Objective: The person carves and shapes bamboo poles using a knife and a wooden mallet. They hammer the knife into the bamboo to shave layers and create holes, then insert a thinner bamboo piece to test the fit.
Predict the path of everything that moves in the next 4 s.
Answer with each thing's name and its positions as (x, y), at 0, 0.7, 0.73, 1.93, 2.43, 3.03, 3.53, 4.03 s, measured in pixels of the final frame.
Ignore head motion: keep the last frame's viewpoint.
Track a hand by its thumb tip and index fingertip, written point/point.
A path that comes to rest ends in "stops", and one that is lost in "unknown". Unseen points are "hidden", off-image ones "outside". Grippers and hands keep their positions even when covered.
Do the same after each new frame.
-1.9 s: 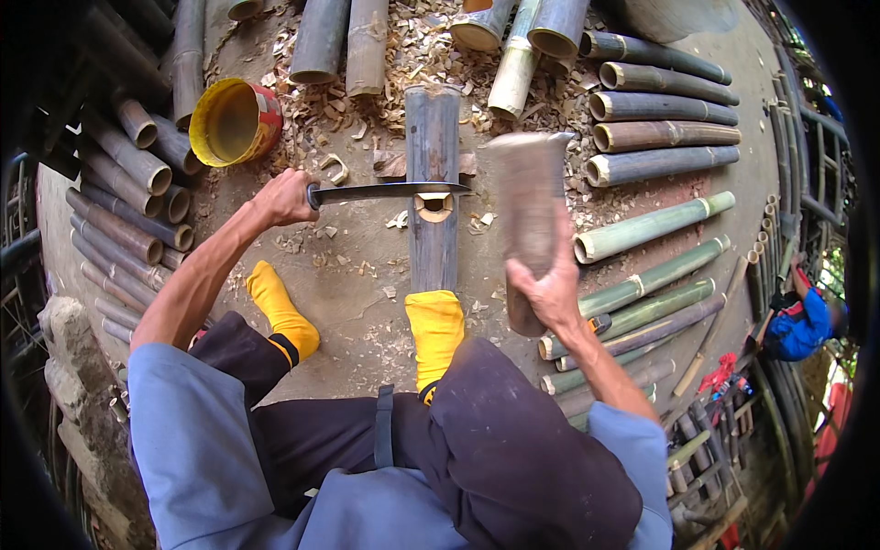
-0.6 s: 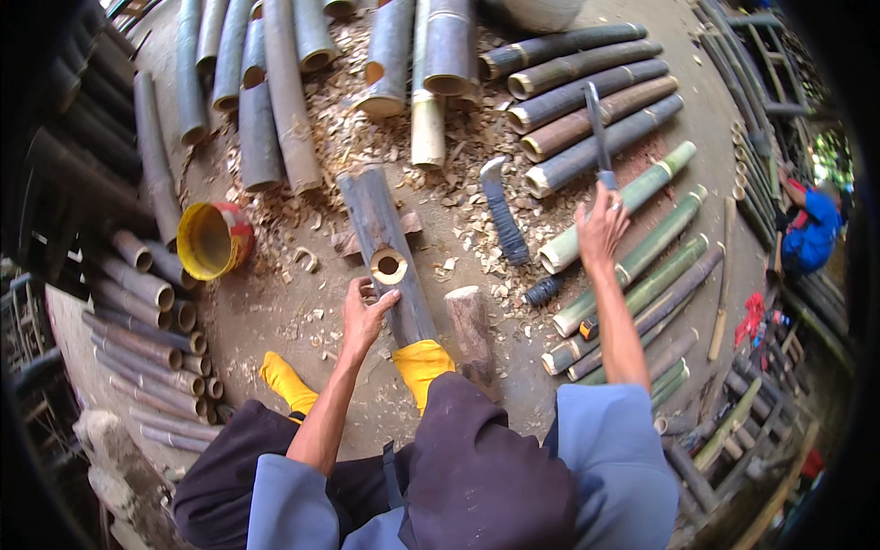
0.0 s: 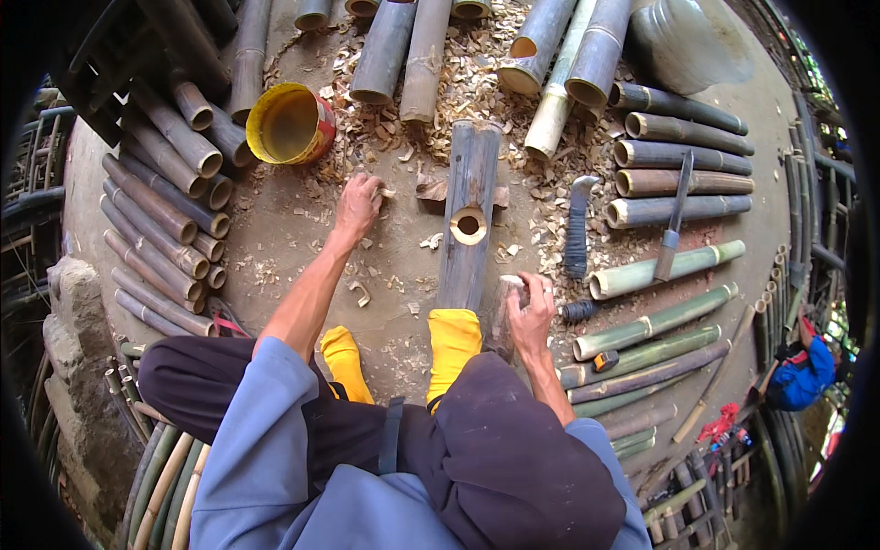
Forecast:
wooden log mallet: (506, 313) (508, 296) (518, 296) (514, 306) stops
curved carving knife with black-wrapped handle: (577, 230) (577, 230) (577, 230) (574, 220) (301, 104) (479, 179) (542, 291) (524, 267)
left hand: (383, 203)/(382, 184) (479, 295)/(481, 260) (489, 294)/(495, 256) (472, 258)/(442, 226) (490, 267)/(463, 240) (480, 263)/(457, 240) (415, 287)/(406, 273) (509, 251)/(534, 254)
right hand: (517, 294)/(523, 276) (497, 249)/(474, 247) (508, 247)/(484, 247) (559, 257)/(581, 225) (310, 102)/(311, 95) (503, 206)/(506, 202) (534, 314)/(532, 311) (546, 283)/(518, 258)

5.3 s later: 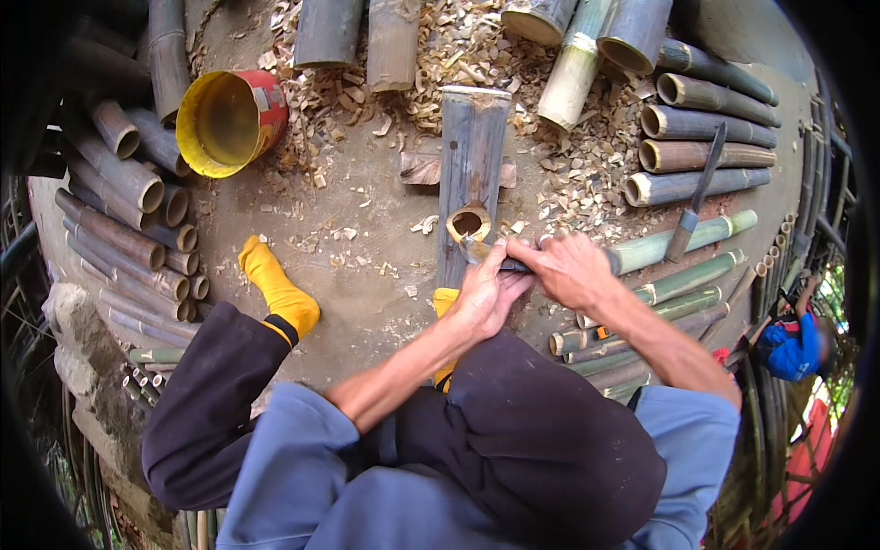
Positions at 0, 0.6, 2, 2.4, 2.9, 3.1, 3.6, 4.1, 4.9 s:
curved carving knife with black-wrapped handle: (520, 261) (537, 211) (370, 210) (376, 250) (387, 227) (392, 300) (383, 223) (397, 195) (424, 317)
left hand: (503, 242)/(527, 248) (478, 211)/(506, 202) (335, 205)/(340, 185) (343, 260)/(349, 244) (331, 230)/(338, 212) (383, 318)/(376, 297) (339, 231)/(340, 216) (339, 189)/(346, 174) (428, 337)/(412, 323)
right hand: (534, 269)/(518, 245) (512, 216)/(505, 207) (377, 244)/(381, 196) (401, 267)/(386, 235) (395, 254)/(386, 217) (421, 296)/(408, 287) (407, 236)/(397, 217) (403, 221)/(406, 196) (444, 300)/(437, 297)

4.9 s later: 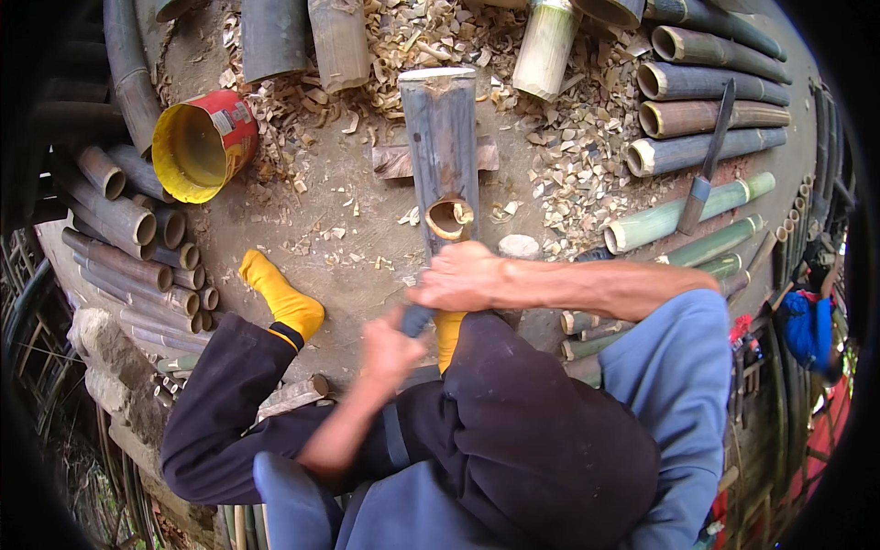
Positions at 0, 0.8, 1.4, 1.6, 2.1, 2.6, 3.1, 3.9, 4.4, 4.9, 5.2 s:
curved carving knife with black-wrapped handle: (419, 311) (376, 285) (336, 218) (245, 148) (475, 231) (533, 236) (487, 280) (512, 252) (523, 214) (497, 276) (481, 281)
left hand: (425, 330)/(409, 316) (364, 302)/(357, 286) (391, 311)/(352, 258) (406, 318)/(345, 275) (436, 310)/(467, 248) (518, 226)/(537, 219) (488, 260)/(484, 268) (507, 226)/(517, 239) (492, 204)/(518, 191) (489, 251)/(493, 272) (476, 259)/(477, 272)
right hand: (436, 293)/(430, 290) (394, 258)/(392, 256) (386, 286)/(395, 197) (271, 205)/(269, 155) (489, 273)/(472, 219) (573, 237)/(550, 218) (487, 307)/(493, 278) (529, 275)/(535, 254) (541, 190)/(540, 179) (499, 296)/(500, 271) (474, 311)/(485, 286)

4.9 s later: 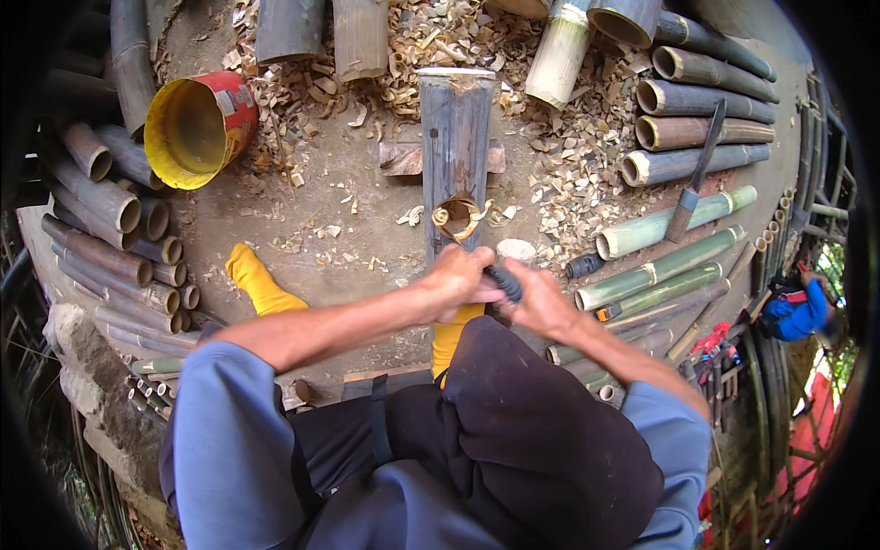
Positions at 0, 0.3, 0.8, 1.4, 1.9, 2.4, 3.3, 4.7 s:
curved carving knife with black-wrapped handle: (498, 278) (481, 283) (507, 177) (416, 269) (358, 242) (364, 217) (359, 245) (365, 212)
left hand: (493, 253)/(495, 274) (477, 261)/(477, 274) (471, 189)/(499, 172) (384, 300)/(375, 260) (335, 267)/(333, 242) (320, 218)/(321, 205) (336, 260)/(335, 242) (326, 220)/(334, 199)
right hand: (498, 298)/(500, 274) (474, 312)/(485, 289) (519, 175)/(519, 164) (420, 292)/(406, 247) (380, 265)/(369, 240) (368, 244)/(365, 202) (378, 243)/(365, 229) (378, 235)/(376, 207)

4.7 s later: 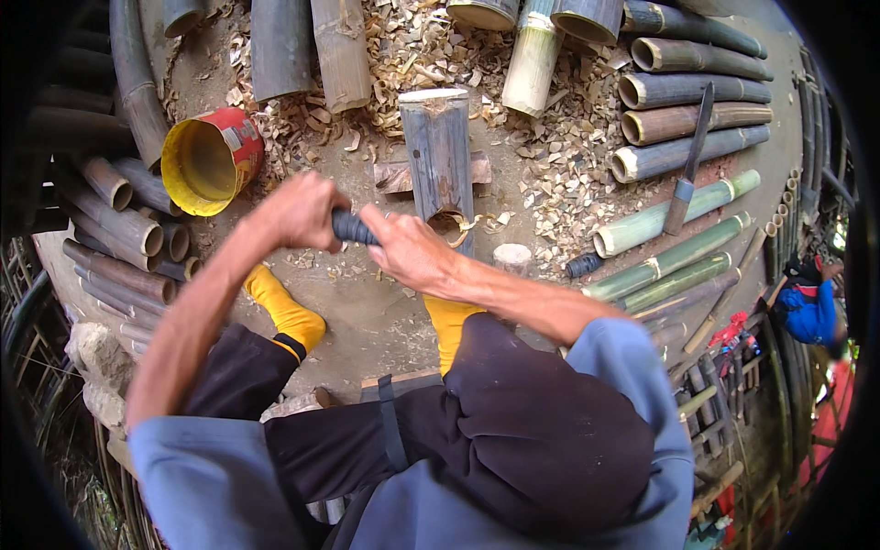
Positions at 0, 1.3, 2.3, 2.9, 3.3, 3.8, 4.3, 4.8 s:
curved carving knife with black-wrapped handle: (363, 230) (372, 203) (358, 232) (356, 236) (363, 226) (424, 315) (395, 190) (488, 219)
left hand: (328, 240)/(334, 220) (326, 194)/(330, 183) (323, 241)/(327, 226) (335, 257)/(332, 236) (331, 243)/(332, 226) (432, 325)/(420, 311) (352, 184)/(355, 171) (482, 344)/(459, 286)
right hand: (376, 250)/(372, 224) (377, 224)/(382, 196) (384, 231)/(374, 218) (382, 240)/(367, 224) (379, 243)/(373, 220) (434, 305)/(436, 300) (403, 207)/(406, 187) (474, 297)/(484, 238)

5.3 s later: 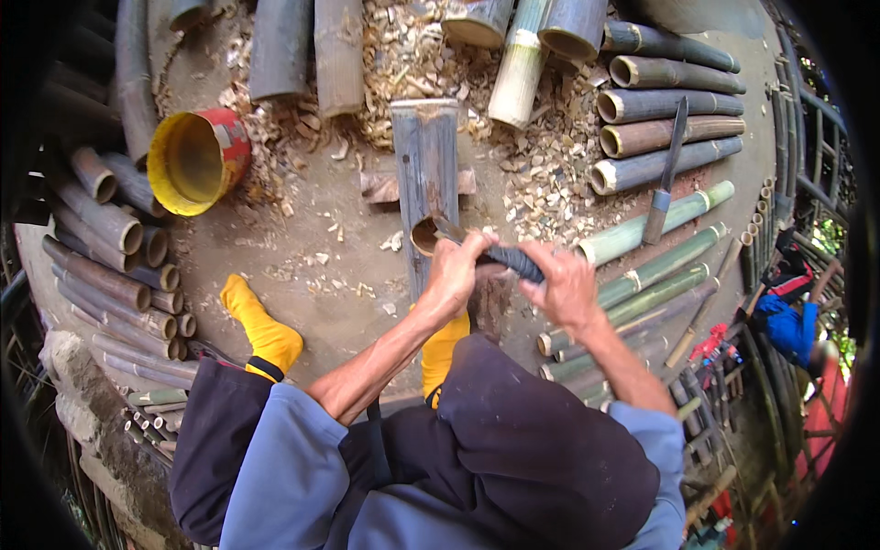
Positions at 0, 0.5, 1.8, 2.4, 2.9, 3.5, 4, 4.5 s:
curved carving knife with black-wrapped handle: (498, 254) (494, 268) (444, 304) (490, 270) (444, 299) (457, 174) (406, 282) (340, 269)
left hand: (482, 240)/(490, 241) (483, 238)/(492, 252) (442, 267)/(445, 285) (475, 257)/(489, 259) (444, 272)/(443, 289) (424, 216)/(457, 205) (370, 312)/(361, 278) (322, 292)/(322, 270)
right hand: (519, 274)/(519, 246) (512, 290)/(519, 262) (450, 328)/(457, 308) (524, 277)/(512, 261) (439, 329)/(449, 306) (474, 186)/(475, 177) (406, 304)/(384, 257) (357, 285)/(345, 261)

